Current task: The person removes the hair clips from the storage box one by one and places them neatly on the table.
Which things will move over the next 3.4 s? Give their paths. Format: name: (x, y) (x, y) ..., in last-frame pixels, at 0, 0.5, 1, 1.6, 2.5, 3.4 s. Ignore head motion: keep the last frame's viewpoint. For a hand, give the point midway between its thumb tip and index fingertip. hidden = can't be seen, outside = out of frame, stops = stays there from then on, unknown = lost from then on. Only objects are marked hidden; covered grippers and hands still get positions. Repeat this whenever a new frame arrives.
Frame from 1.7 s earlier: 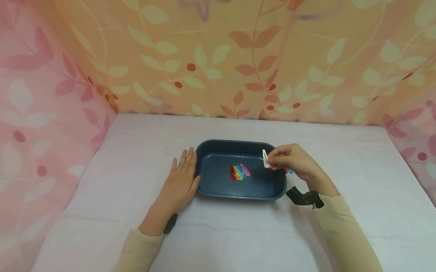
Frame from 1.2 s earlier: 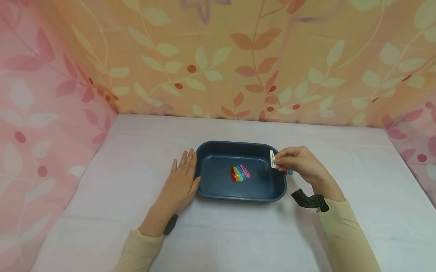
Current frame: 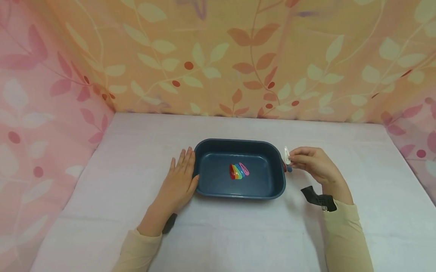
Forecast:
white hair clip: (287, 156) (295, 158) (293, 163) stops
right hand: (290, 158) (297, 161) (295, 165) (297, 167) (299, 166) (301, 163)

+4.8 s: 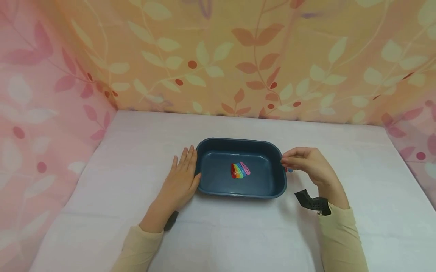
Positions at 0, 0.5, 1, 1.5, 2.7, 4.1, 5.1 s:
pink hair clip: (245, 168) (245, 168) (245, 168) (245, 168) (246, 169) (245, 163) (247, 158)
right hand: (283, 160) (267, 160) (253, 159) (245, 161) (246, 169) (246, 162) (247, 158)

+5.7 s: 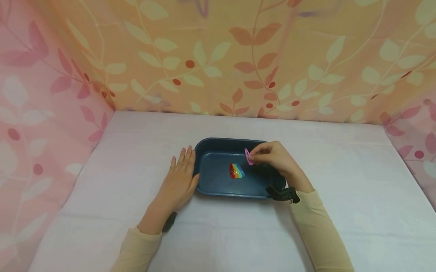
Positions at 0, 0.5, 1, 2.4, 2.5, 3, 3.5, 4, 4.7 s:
pink hair clip: (249, 157) (253, 156) (261, 152) (279, 148) (280, 147) (286, 148) (290, 149) (295, 152) (298, 159)
right hand: (249, 157) (253, 156) (261, 153) (280, 148) (282, 148) (288, 148) (292, 149) (297, 153) (300, 158)

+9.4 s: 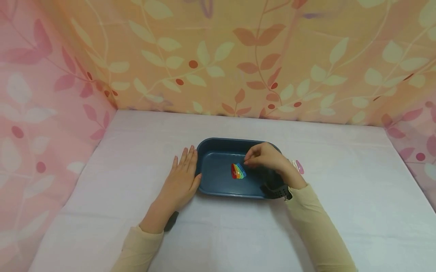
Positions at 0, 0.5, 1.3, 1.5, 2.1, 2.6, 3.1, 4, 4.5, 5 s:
blue hair clip: (242, 170) (242, 170) (243, 169) (242, 169) (243, 170) (243, 168) (244, 167) (246, 165) (246, 163) (247, 161)
right hand: (245, 162) (242, 167) (242, 171) (242, 171) (242, 171) (243, 170) (244, 169) (246, 165) (245, 162) (248, 161)

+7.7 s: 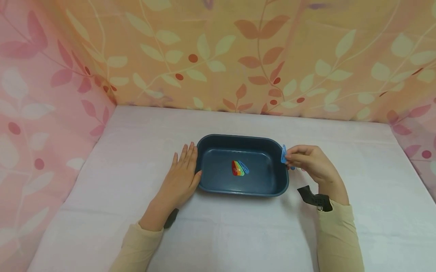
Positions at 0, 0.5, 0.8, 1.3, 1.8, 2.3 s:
blue hair clip: (284, 154) (288, 154) (291, 153) (297, 152) (302, 152) (307, 152)
right hand: (286, 157) (290, 157) (294, 156) (301, 154) (305, 154) (310, 154)

